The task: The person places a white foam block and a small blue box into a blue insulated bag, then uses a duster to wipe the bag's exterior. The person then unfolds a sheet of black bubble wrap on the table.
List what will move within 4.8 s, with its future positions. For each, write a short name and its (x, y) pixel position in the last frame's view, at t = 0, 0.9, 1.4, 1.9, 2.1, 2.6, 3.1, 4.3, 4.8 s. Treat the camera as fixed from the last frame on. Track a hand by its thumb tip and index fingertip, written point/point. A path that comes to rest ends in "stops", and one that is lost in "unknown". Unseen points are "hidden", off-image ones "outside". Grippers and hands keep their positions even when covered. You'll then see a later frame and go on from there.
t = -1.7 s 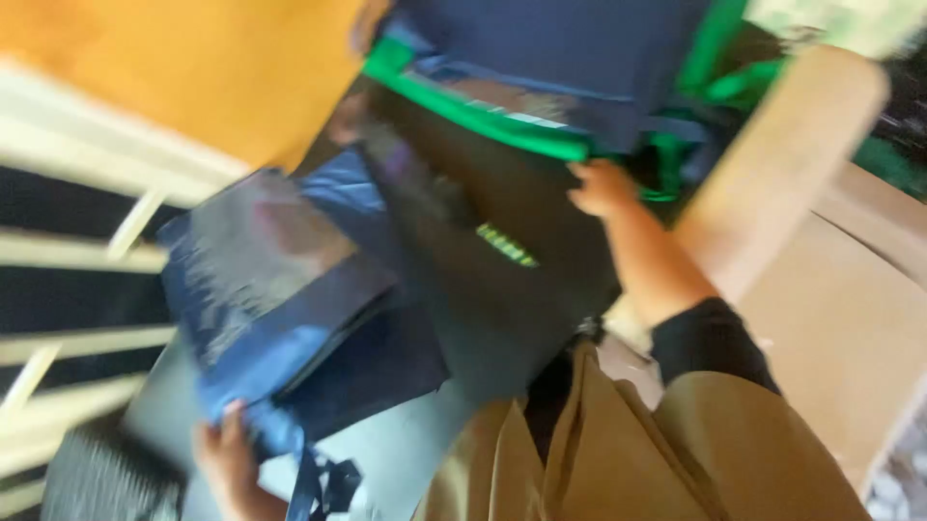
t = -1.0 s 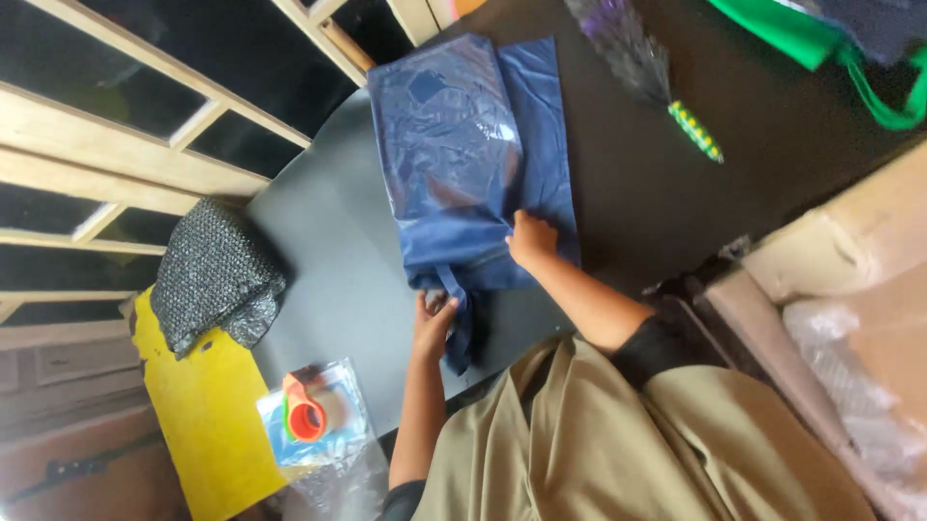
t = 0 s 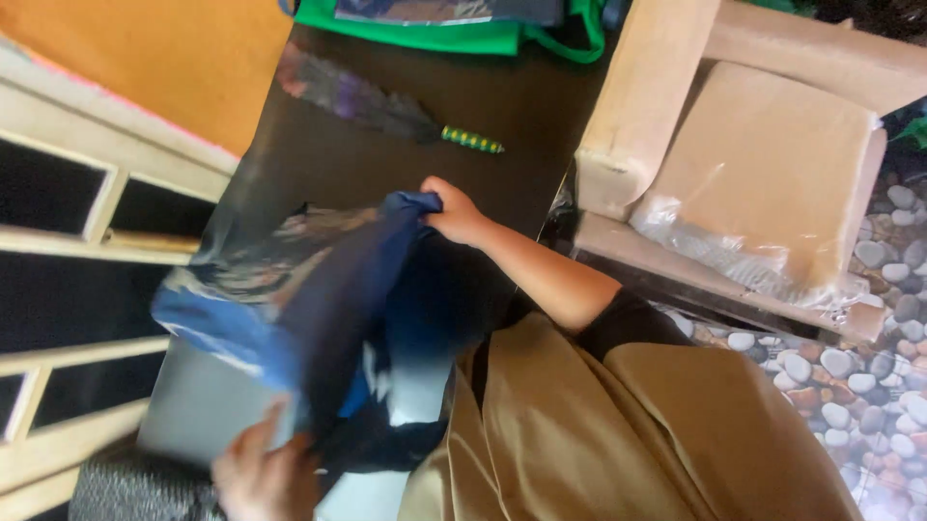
blue bag with clear plastic window: (311, 311) (338, 300) (337, 308) (337, 308) (337, 308) (341, 291) (341, 286) (306, 307) (305, 287)
feather duster with green handle: (394, 113) (394, 113) (394, 113) (394, 113) (394, 113) (343, 155) (335, 346) (304, 264) (305, 336)
right hand: (423, 219)/(425, 203) (452, 232)/(457, 185) (457, 248)/(452, 195) (441, 234)/(442, 188) (440, 174)/(439, 146) (409, 217)/(421, 208) (435, 306)/(431, 288) (386, 285)/(403, 274) (381, 279)/(393, 261)

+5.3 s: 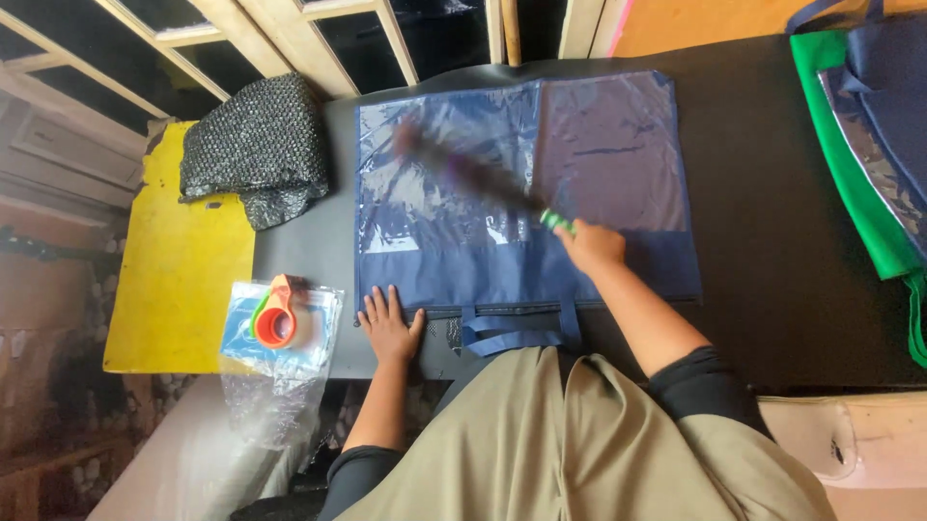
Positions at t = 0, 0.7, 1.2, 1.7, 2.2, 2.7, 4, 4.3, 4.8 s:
blue bag with clear plastic window: (521, 200) (521, 200) (521, 200) (521, 200) (521, 200) (521, 200) (507, 142) (495, 154) (497, 193)
feather duster with green handle: (485, 181) (547, 187) (524, 204) (567, 247) (569, 256) (601, 211) (798, 185) stops
left hand: (423, 311)/(391, 286) (453, 292)/(417, 264) unknown
right hand: (557, 230)/(577, 235) (615, 272)/(636, 271) (612, 273)/(631, 270) (661, 296)/(685, 292) (668, 300)/(688, 298) (686, 284)/(707, 294) (646, 262)/(661, 249) (622, 298)/(618, 275) (634, 278)/(646, 243)

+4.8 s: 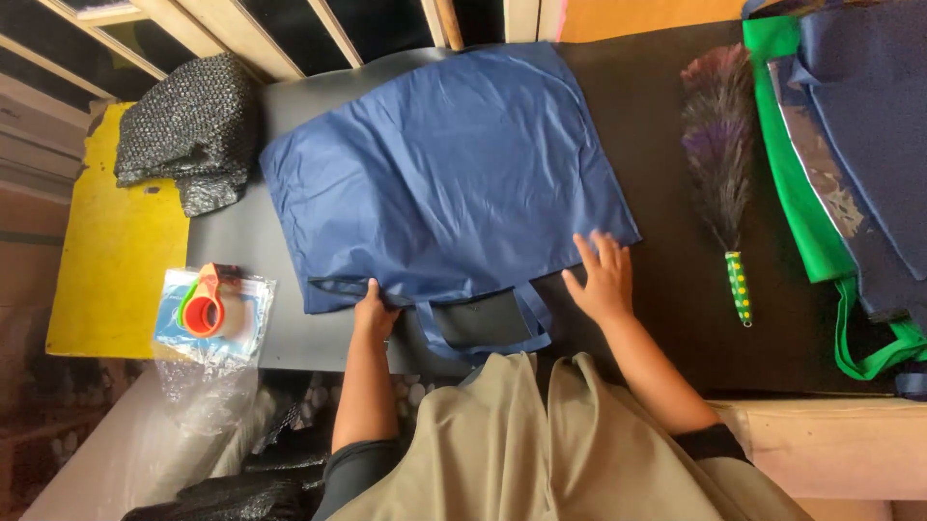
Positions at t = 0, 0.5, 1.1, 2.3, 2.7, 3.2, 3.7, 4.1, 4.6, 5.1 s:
blue bag with clear plastic window: (449, 181) (494, 187) (478, 195) stops
feather duster with green handle: (724, 181) (724, 181) (626, 137) (439, 248) (474, 247) (500, 240) (506, 228) (556, 158) (594, 177) (580, 196)
left hand: (391, 300)/(372, 285) (392, 271)/(369, 281) (399, 290)/(353, 270) (414, 297)/(375, 283) (419, 293)/(379, 272) stops
right hand: (565, 274)/(577, 239) (610, 306)/(635, 283) (621, 236)/(631, 218) (498, 230)/(483, 229) (534, 244)/(522, 236) (554, 246)/(561, 241) (559, 236)/(572, 238) (615, 241)/(609, 221) (662, 265)/(652, 244) (659, 273)/(652, 256)

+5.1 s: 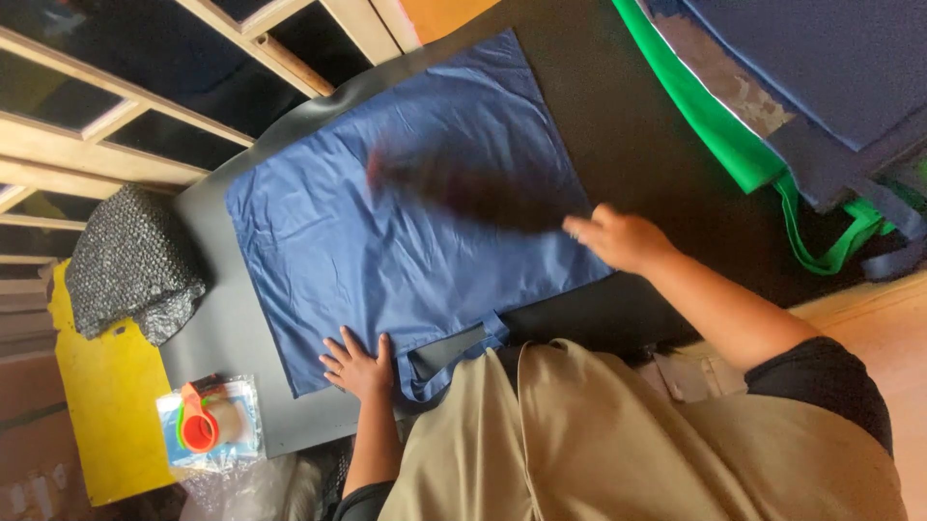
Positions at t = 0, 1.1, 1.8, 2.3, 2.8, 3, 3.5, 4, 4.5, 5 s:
blue bag with clear plastic window: (413, 220) (413, 220) (388, 212) (403, 141) (316, 153) (389, 190) (404, 224) stops
feather duster with green handle: (478, 195) (746, 70) (763, 109) stops
left hand: (386, 336)/(342, 328) (380, 332)/(341, 330) (503, 282)/(476, 229) (400, 260)/(404, 209) (300, 313)/(322, 276) (320, 315)/(321, 296) (332, 351)/(288, 377) (420, 326)/(389, 297) (469, 355)/(460, 321) outside
right hand: (591, 235)/(579, 220) (743, 143)/(761, 112) (510, 226)/(502, 205) (498, 256)/(505, 229) (460, 288)/(449, 252) (466, 304)/(462, 254) (545, 278)/(583, 248) (560, 247)/(586, 216) outside outside

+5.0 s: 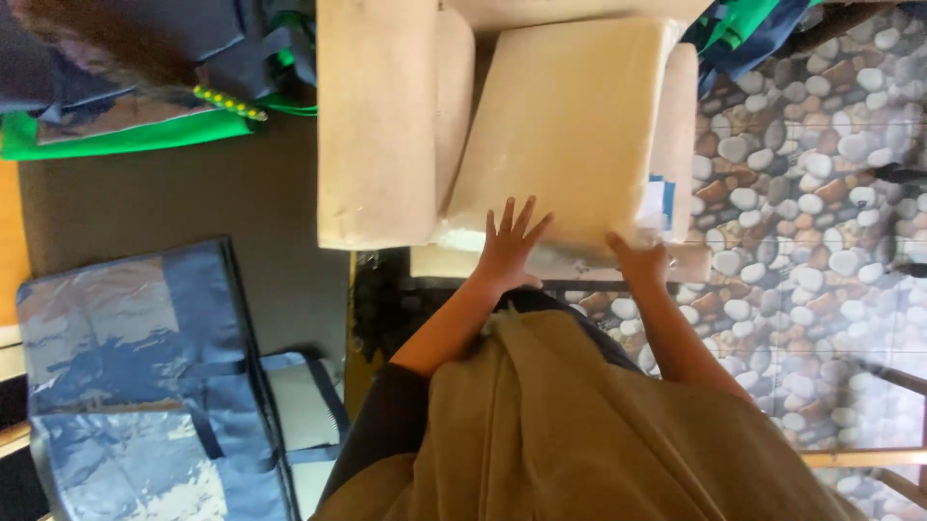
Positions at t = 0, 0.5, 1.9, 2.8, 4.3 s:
feather duster with green handle: (138, 65) (138, 65) (138, 65) (138, 65) outside
white foam block wrapped in plastic: (565, 137) (549, 133) (173, 385) (150, 377) (127, 402)
left hand: (535, 284)/(549, 215) (521, 207)/(500, 165) outside outside (179, 506)/outside
right hand: (612, 239)/(647, 235) (701, 146)/(688, 143) (213, 296)/(196, 263) (196, 223)/(230, 207) (103, 419)/(101, 414)

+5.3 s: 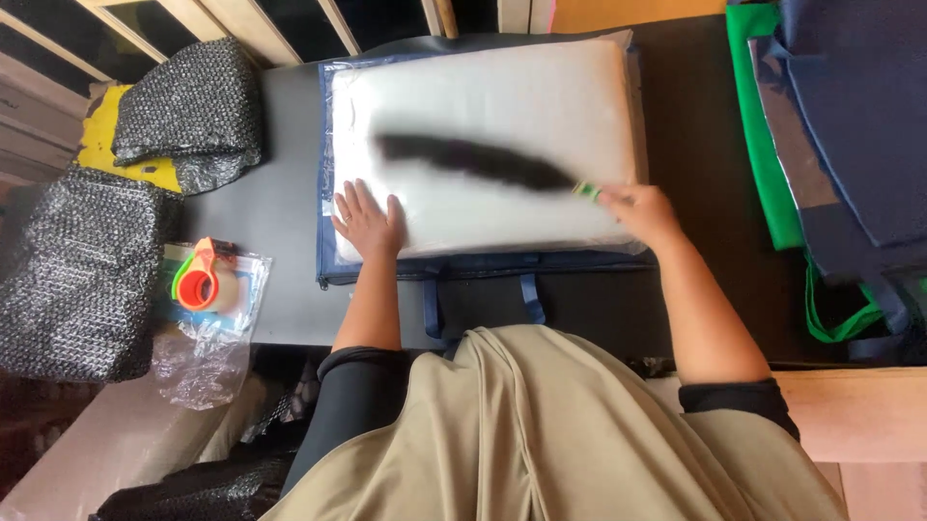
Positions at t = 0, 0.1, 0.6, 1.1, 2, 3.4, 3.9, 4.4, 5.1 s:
feather duster with green handle: (492, 164) (564, 100) (571, 99) (608, 95) (664, 127) hidden (719, 175) (719, 175) (697, 162)
white foam block wrapped in plastic: (485, 148) (485, 148) (485, 148) (485, 148) (485, 148) (511, 226) (481, 140) (478, 143) (478, 156)
left hand: (394, 201)/(358, 182) (394, 200)/(358, 183) (393, 201)/(358, 183) (394, 204)/(360, 185) (393, 203)/(358, 184) (218, 290)/(228, 258) (320, 193)/(321, 189) (331, 218)/(321, 221) (319, 228)/(304, 220)
right hand: (596, 198)/(603, 188) (611, 181)/(622, 173) (607, 184)/(615, 174) (630, 185)/(638, 170) (701, 203)/(697, 198) (741, 271)/(744, 295) (604, 190)/(629, 192) (599, 213)/(624, 221) (683, 247)/(695, 250)

